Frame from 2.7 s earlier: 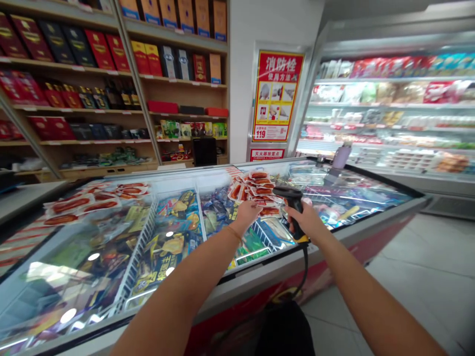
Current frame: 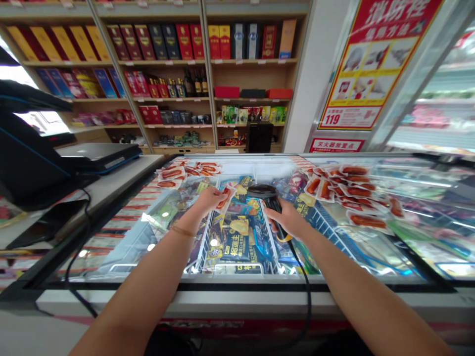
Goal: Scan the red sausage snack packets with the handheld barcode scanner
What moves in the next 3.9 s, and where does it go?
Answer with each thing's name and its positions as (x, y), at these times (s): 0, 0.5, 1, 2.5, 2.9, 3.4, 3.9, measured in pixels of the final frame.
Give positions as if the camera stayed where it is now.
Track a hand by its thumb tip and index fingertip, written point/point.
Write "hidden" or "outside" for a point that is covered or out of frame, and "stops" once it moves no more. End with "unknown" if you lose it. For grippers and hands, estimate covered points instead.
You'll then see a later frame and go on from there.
black handheld barcode scanner: (270, 200) (268, 199) (267, 201) (270, 199) (271, 199) (262, 205) (262, 204)
red sausage snack packet: (224, 199) (230, 189) (230, 194) (247, 196) (243, 189) (233, 179) (234, 180)
left hand: (227, 197)/(221, 199) (230, 194)/(228, 185) (229, 200)/(230, 192) (246, 193)/(243, 193) (245, 199)/(242, 181) (229, 193)/(228, 174) (229, 193)/(227, 175)
right hand: (262, 209)/(266, 207) (262, 210)/(265, 208) (260, 212)/(265, 211) (262, 206)/(260, 201) (263, 206)/(262, 202) (256, 218)/(259, 215) (256, 219)/(260, 218)

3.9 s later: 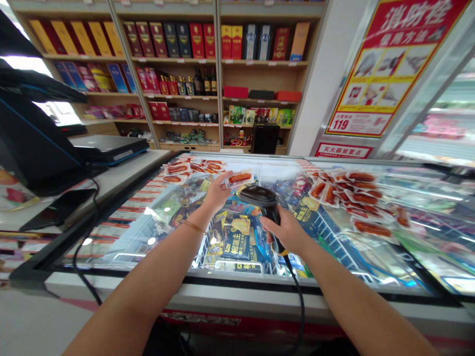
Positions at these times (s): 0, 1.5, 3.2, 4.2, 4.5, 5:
black handheld barcode scanner: (266, 204) (321, 195) (274, 203) (259, 211) (258, 211) (294, 197)
red sausage snack packet: (240, 178) (381, 240) stops
red sausage snack packet: hidden hidden (230, 195) (234, 185) (234, 185) (254, 193)
left hand: (234, 191)/(233, 173) (260, 194)/(260, 184) (223, 199)/(218, 189) (223, 186)/(226, 184) (223, 185)/(226, 184) (246, 191)/(247, 191)
right hand: (260, 218)/(264, 217) (309, 196)/(313, 197) (267, 209)/(271, 209) (252, 225)/(257, 223) (253, 225)/(259, 224) (287, 206)/(288, 206)

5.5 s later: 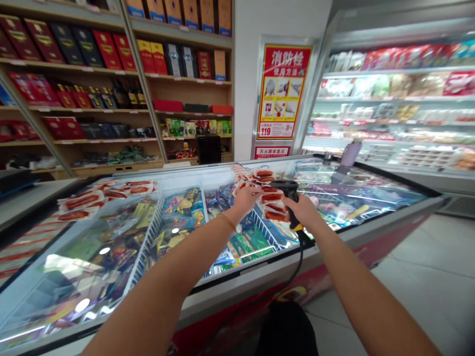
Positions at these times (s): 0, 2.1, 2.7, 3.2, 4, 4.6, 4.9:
black handheld barcode scanner: (289, 195) (188, 207) (191, 211) (192, 212) (194, 210) (182, 216) (171, 224)
red sausage snack packet: (256, 191) (268, 215) stops
red sausage snack packet: hidden hidden hidden (83, 223) (173, 212) (164, 209) (162, 205)
bunch of red sausage snack packets: (102, 196) hidden hidden (96, 218) stops
right hand: (280, 198)/(285, 201) (180, 215)/(187, 214) (183, 219)/(189, 217) (184, 219)/(190, 217) (185, 217)/(191, 215) (174, 228)/(182, 226) (165, 242)/(170, 236)

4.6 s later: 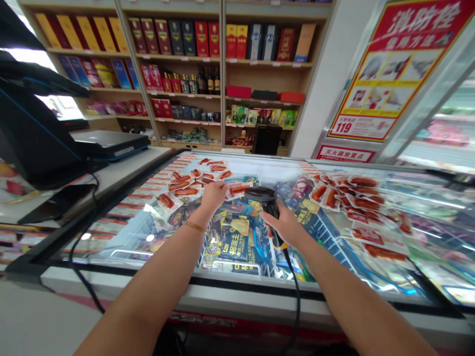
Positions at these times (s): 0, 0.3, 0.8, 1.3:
black handheld barcode scanner: (267, 203) (256, 208) stops
right hand: (260, 213)/(264, 213) (251, 225)/(252, 219) (253, 223)/(255, 219) (254, 221)/(258, 220)

